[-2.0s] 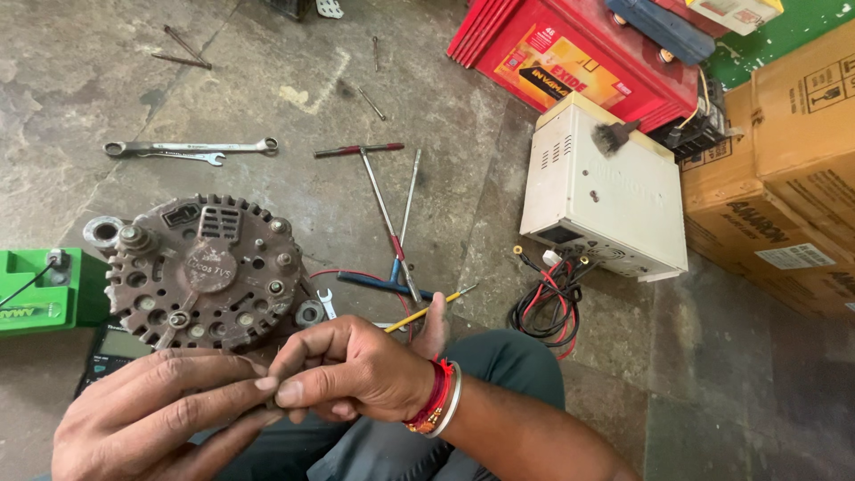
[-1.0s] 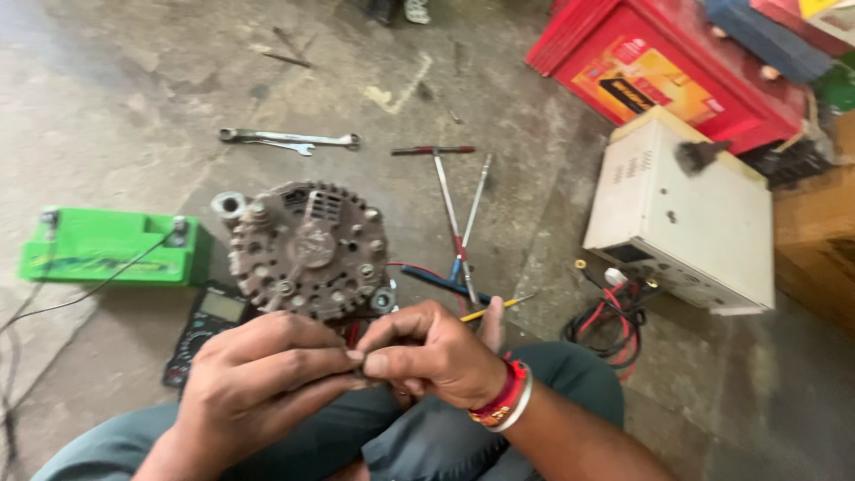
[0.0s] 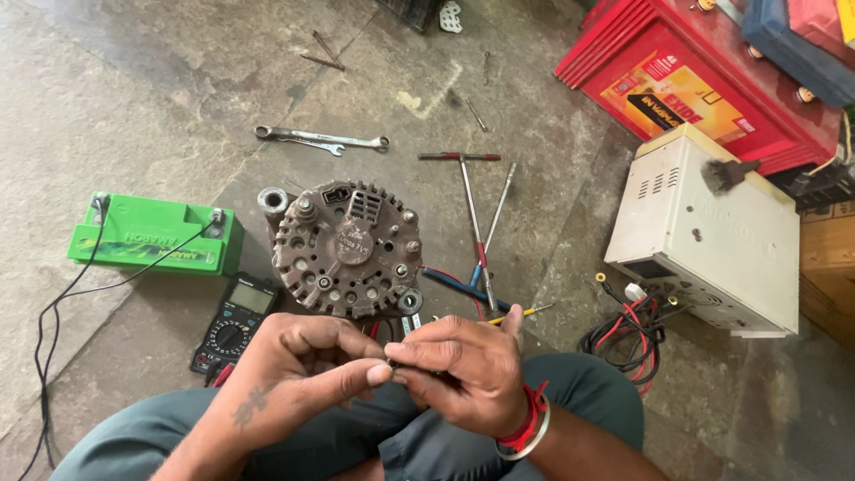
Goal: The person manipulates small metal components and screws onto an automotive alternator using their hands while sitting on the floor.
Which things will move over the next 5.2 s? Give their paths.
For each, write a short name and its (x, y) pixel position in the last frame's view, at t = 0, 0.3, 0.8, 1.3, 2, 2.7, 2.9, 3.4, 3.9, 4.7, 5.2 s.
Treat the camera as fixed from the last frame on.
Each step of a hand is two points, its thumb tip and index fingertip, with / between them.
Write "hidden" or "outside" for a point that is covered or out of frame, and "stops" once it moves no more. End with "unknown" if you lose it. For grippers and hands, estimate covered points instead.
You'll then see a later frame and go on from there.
small two-hole metal link: (395, 363) (398, 360) (395, 357) (397, 271) (392, 275) (469, 268) (470, 259) (475, 270) (488, 264) (392, 279) (378, 286)
left hand: (380, 369)/(380, 368) (378, 367)/(384, 364) (378, 358)/(389, 355) (278, 299)/(288, 293) (277, 293)/(285, 282) (367, 336)/(276, 209) (350, 339)/(279, 211) (334, 336)/(285, 213) (340, 331)/(286, 218) (298, 318)/(275, 209) (372, 313)/(355, 282)
right hand: (399, 373)/(395, 347) (399, 372)/(400, 343) (397, 367)/(399, 342) (402, 281)/(403, 258) (395, 287)/(397, 264) (488, 280)/(470, 236) (486, 273)/(469, 234) (485, 282)/(451, 238) (491, 270)/(479, 256) (407, 283)/(405, 261) (396, 289)/(383, 264)

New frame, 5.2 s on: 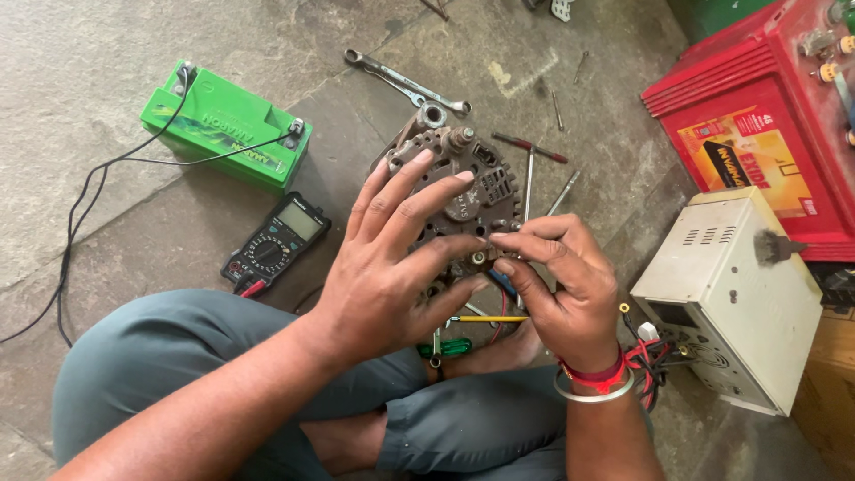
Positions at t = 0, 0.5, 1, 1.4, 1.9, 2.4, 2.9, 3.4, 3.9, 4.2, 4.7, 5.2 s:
automotive alternator: (448, 207) (449, 204) (447, 200) (449, 201) (466, 206) (467, 205) (476, 211) (485, 223) (472, 229) (463, 226) (463, 225) (470, 221)
small two-hole metal link: (490, 255) (491, 252) (490, 250) (490, 250) (500, 256) (508, 267) (508, 267) (508, 267) (492, 276) hidden hidden hidden
left hand: (481, 280)/(476, 244) (480, 266)/(473, 241) (480, 265)/(473, 240) (475, 267)/(469, 242) (475, 276)/(471, 245) (454, 282)/(456, 169) (456, 290)/(463, 155) (479, 303)/(472, 173) (477, 307)/(481, 195) (475, 303)/(477, 193) (479, 302)/(478, 190) (477, 293)/(476, 200)
right hand: (497, 264)/(501, 235) (501, 261)/(506, 232) (502, 258)/(508, 230) (498, 261)/(503, 233) (636, 257)/(642, 241) (758, 359)/(768, 348) (728, 319)/(740, 316) (659, 302)/(660, 290) (500, 287)/(504, 265) (491, 282)/(489, 259) (488, 280)/(483, 260) (492, 276)/(499, 257)

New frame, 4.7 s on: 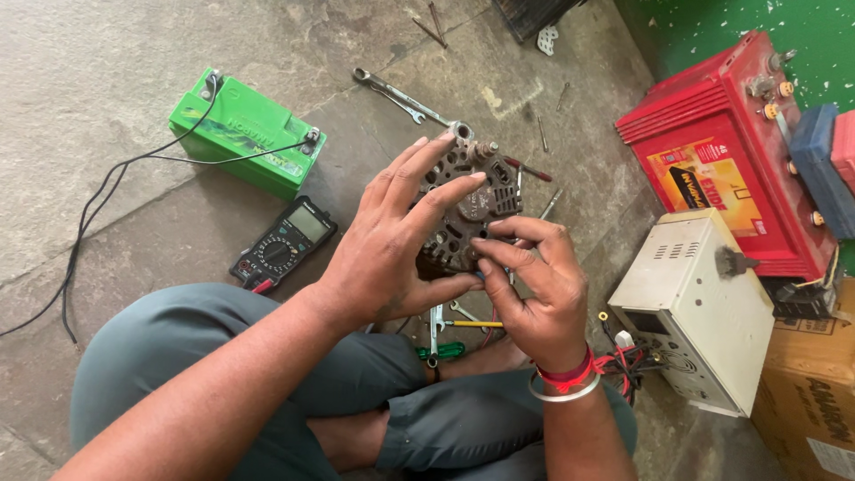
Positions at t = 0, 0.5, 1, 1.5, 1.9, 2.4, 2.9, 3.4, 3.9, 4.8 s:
small metal screw: (698, 299) (698, 299) (698, 299) (698, 299) (698, 299) (699, 309) (697, 317) hidden hidden hidden
left hand: (474, 281)/(477, 175) (473, 272)/(475, 184) (468, 261)/(470, 233) (383, 198)/(370, 161) (324, 136)/(321, 120) (335, 110)/(328, 86) (340, 114)/(328, 86) (365, 132)/(359, 99) (406, 168)/(395, 116) (462, 280)/(472, 230)
right hand: (483, 261)/(479, 241) (486, 257)/(492, 239) (547, 235)/(544, 218) (746, 257)/(739, 235) (704, 321)/(708, 320) (692, 313)/(698, 304) (690, 317)/(695, 312) (617, 309)/(608, 296) (543, 268)/(546, 252) (487, 279)/(487, 254)

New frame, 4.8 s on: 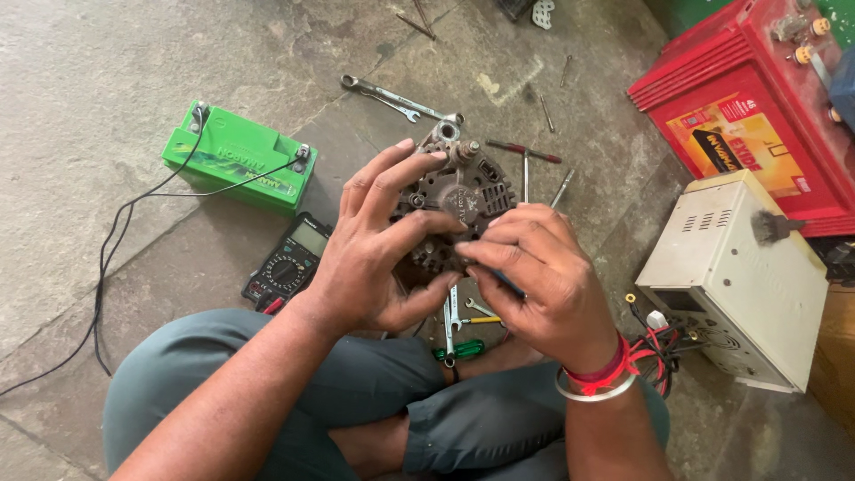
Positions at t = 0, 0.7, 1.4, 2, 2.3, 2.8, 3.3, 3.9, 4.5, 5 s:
small metal screw: hidden hidden (473, 255) (466, 255) (470, 257) (549, 213) (469, 253) hidden hidden (459, 250)
left hand: (451, 276)/(454, 227) (458, 277)/(454, 236) (456, 277)/(453, 249) (441, 269)/(449, 238) (452, 275)/(447, 238) (464, 275)/(455, 243) (457, 274)/(452, 239) (458, 261)/(452, 246) (466, 261)/(457, 246) (445, 244)/(434, 224)
right hand: (477, 272)/(469, 249) (474, 265)/(474, 242) (474, 264)/(483, 243) (469, 268)/(481, 242) (476, 267)/(476, 242) (553, 233)/(551, 200) (487, 261)/(485, 238) (529, 235)/(535, 215) (532, 236)/(539, 218) (504, 250)/(506, 227)

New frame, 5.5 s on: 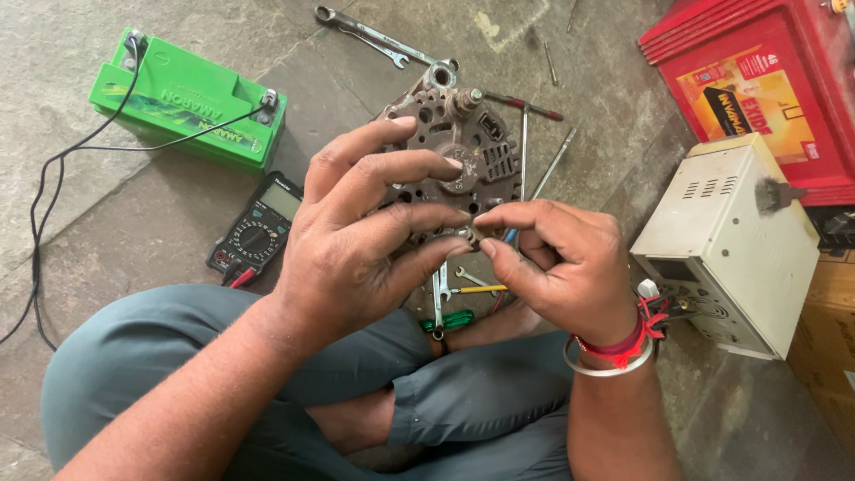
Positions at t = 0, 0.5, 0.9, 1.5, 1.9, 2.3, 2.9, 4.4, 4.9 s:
left hand: (461, 248)/(452, 219) (467, 249)/(455, 225) (465, 246)/(453, 223) (453, 248)/(451, 222) (446, 235)/(443, 209) (455, 248)/(456, 223) (459, 250)/(452, 224) (453, 253)/(448, 220) (450, 260)/(446, 218)
right hand: (488, 244)/(488, 214) (481, 243)/(481, 214) (482, 245)/(481, 211) (485, 245)/(484, 213) (488, 243)/(490, 213) (502, 238)/(507, 208) (494, 244)/(497, 215) (545, 212)/(552, 199) (509, 231)/(519, 212)

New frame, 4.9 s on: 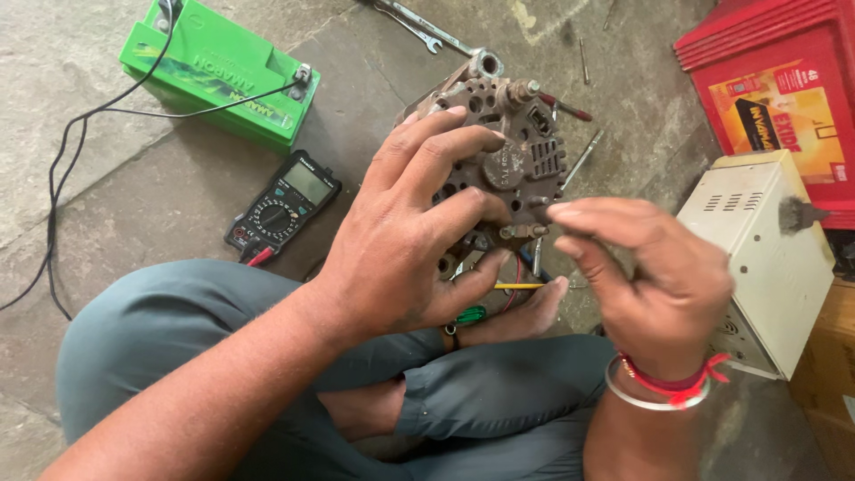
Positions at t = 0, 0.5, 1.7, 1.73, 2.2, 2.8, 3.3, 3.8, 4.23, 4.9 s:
left hand: (490, 258)/(492, 214) (494, 256)/(491, 196) (479, 244)/(494, 188) (480, 244)/(494, 187) (480, 246)/(499, 184) (480, 244)/(501, 182) (480, 244)/(491, 165) (484, 246)/(493, 163) (485, 249)/(492, 162) (489, 255)/(491, 160)
right hand: (555, 235)/(570, 217) (517, 237)/(534, 199) (507, 257)/(528, 219) (505, 259)/(526, 219) (504, 254)/(534, 218) (503, 256)/(521, 216) (502, 257)/(520, 211) (505, 254)/(519, 218) (504, 255)/(527, 217) (515, 241)/(518, 217)

